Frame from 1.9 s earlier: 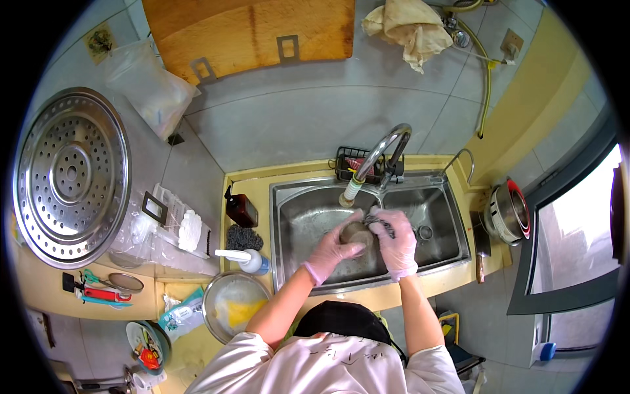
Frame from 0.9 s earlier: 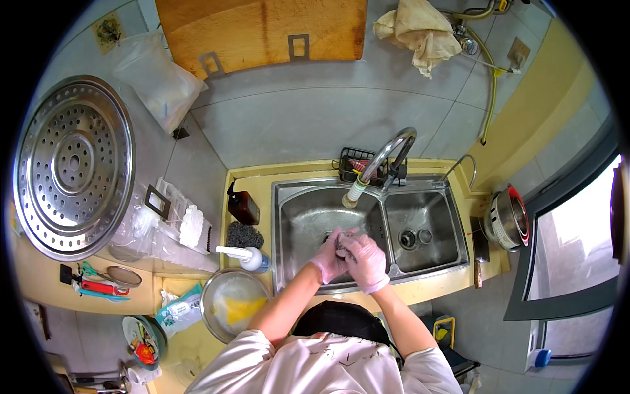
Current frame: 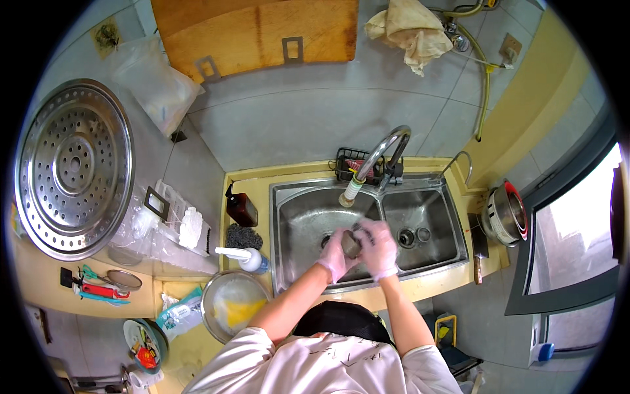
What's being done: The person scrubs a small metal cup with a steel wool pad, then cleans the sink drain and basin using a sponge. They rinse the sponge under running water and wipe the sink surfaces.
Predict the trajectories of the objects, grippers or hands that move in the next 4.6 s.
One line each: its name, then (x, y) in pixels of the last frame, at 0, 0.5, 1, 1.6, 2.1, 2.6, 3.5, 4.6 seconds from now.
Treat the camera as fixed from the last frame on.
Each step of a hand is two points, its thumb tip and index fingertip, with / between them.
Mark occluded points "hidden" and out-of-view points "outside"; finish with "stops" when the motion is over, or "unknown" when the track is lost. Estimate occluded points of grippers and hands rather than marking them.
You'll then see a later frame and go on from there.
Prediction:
small metal strainer cup: (350, 244) (350, 246) (355, 240) (350, 248) (353, 246) (353, 246) (349, 260) (321, 255)
steel wool scouring pad: (363, 234) (358, 247) (379, 238) (353, 241) (361, 234) (357, 243) (356, 258) (350, 258)
left hand: (340, 225)/(352, 230) (365, 265)/(356, 231) (363, 256)/(354, 213) (364, 260)/(359, 225) (366, 256)/(354, 227) (359, 252)/(356, 226) (349, 276)/(352, 253) (327, 259)/(315, 242)
right hand: (360, 236)/(362, 224) (355, 248)/(357, 237) (374, 239)/(379, 226) (355, 246)/(352, 232) (357, 242)/(358, 228) (359, 249)/(356, 240) (357, 263)/(355, 259) (351, 255)/(348, 252)

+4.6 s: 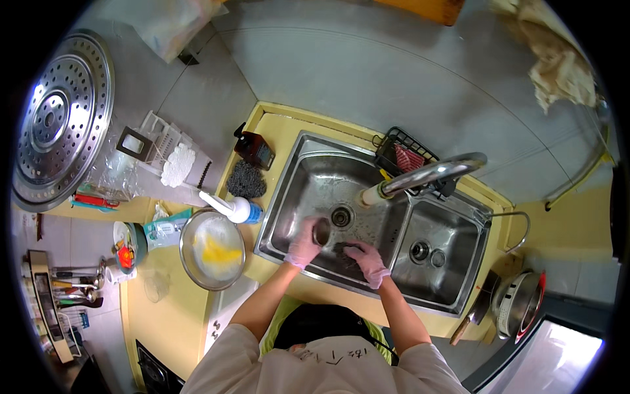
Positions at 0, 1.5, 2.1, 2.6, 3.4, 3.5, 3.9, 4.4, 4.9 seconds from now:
small metal strainer cup: (321, 232) (299, 246) stops
steel wool scouring pad: (348, 250) (326, 201) (317, 187) (323, 193) (348, 221) (349, 223) (343, 221) stops
left hand: (325, 239)/(320, 217) (305, 256)/(291, 230) stops
right hand: (351, 249)/(351, 242) (329, 213)/(323, 208) (317, 195)/(321, 183) (337, 197)/(336, 192) (340, 230)/(342, 231) (342, 230)/(345, 231) (335, 228)/(342, 222) stops

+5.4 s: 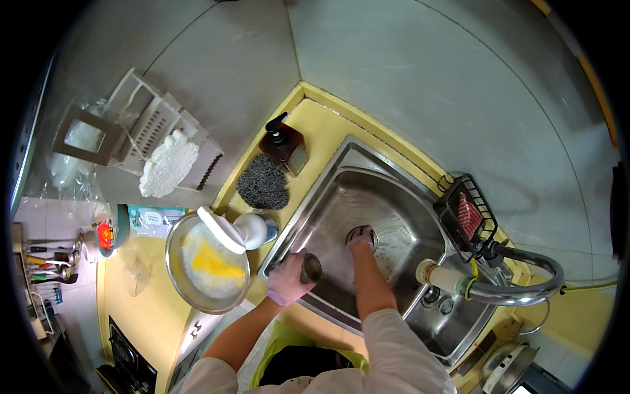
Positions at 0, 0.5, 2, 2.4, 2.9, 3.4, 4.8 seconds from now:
steel wool scouring pad: (362, 232) (363, 239) (361, 240) (359, 236) (362, 234) (351, 271) (360, 238)
right hand: (346, 239)/(353, 234) (365, 244)/(365, 242) (362, 253)/(360, 247) (352, 233)/(359, 234) (368, 239)/(364, 238) (362, 275)/(358, 269) (356, 245)/(357, 244)

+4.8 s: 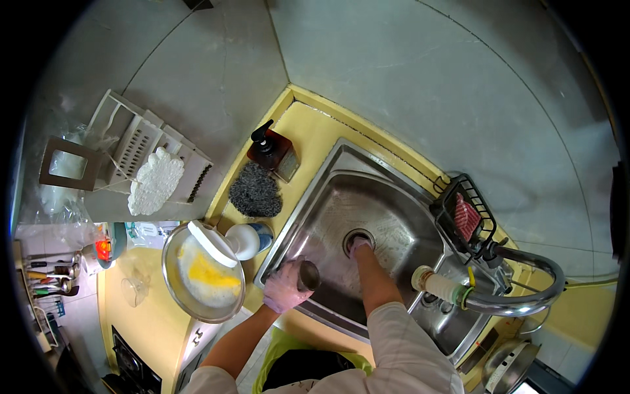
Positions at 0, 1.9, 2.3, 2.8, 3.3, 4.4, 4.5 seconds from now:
steel wool scouring pad: (358, 239) (357, 240) (360, 240) (372, 255) (359, 241) (350, 234) (351, 235)
right hand: (354, 247)/(355, 246) (358, 245)/(358, 240) (353, 243)/(354, 243) (370, 262)/(367, 256) (362, 252)/(363, 250) (351, 227)/(355, 233) (349, 231)/(354, 234)

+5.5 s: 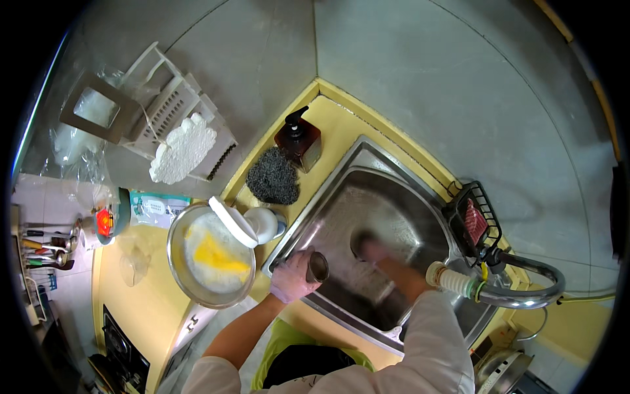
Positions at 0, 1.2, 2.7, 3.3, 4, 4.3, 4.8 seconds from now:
small metal strainer cup: (317, 267) (312, 269) (314, 271) (312, 272) (315, 270) (315, 269) (348, 252)
steel wool scouring pad: (364, 241) (361, 239) (355, 202) (325, 244) (347, 181) (351, 176) (404, 199)
left hand: (316, 281)/(308, 249) (316, 281)/(306, 251) (315, 281)/(309, 252) (315, 284)/(309, 252) (317, 286)/(309, 251) (317, 283)/(309, 250) (349, 262)/(346, 238)
right hand: (354, 249)/(358, 242) (363, 237)/(364, 234) (351, 209)/(355, 200) (330, 249)/(329, 232) (336, 198)/(342, 188) (343, 176)/(344, 181) (407, 189)/(410, 201)

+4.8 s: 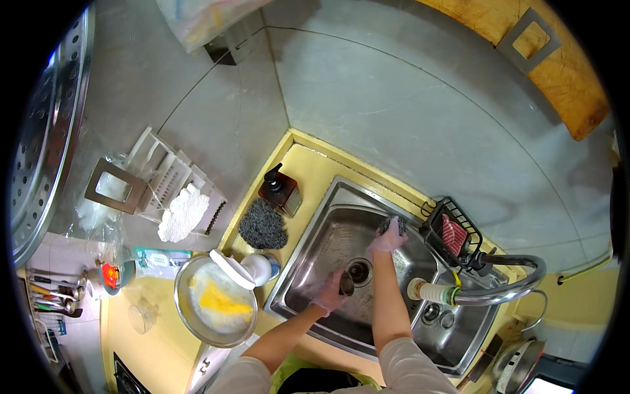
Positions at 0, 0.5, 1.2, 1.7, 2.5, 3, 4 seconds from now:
small metal strainer cup: (345, 284) (351, 279) (358, 273) stops
steel wool scouring pad: (392, 227) (359, 217) (332, 230) (305, 275) (317, 305) (350, 324) (366, 329)
left hand: (348, 292)/(342, 271) (355, 287)/(352, 278) (332, 330)/(326, 314) (310, 330)/(311, 329) (293, 296)/(292, 292) (300, 295)/(300, 289) (308, 293)/(302, 288)
right hand: (393, 217)/(398, 227) (358, 206)/(367, 217) (321, 227)/(333, 228) (297, 265)/(314, 259) (309, 316)/(309, 302) (338, 332)/(336, 315) (352, 337)/(355, 319)

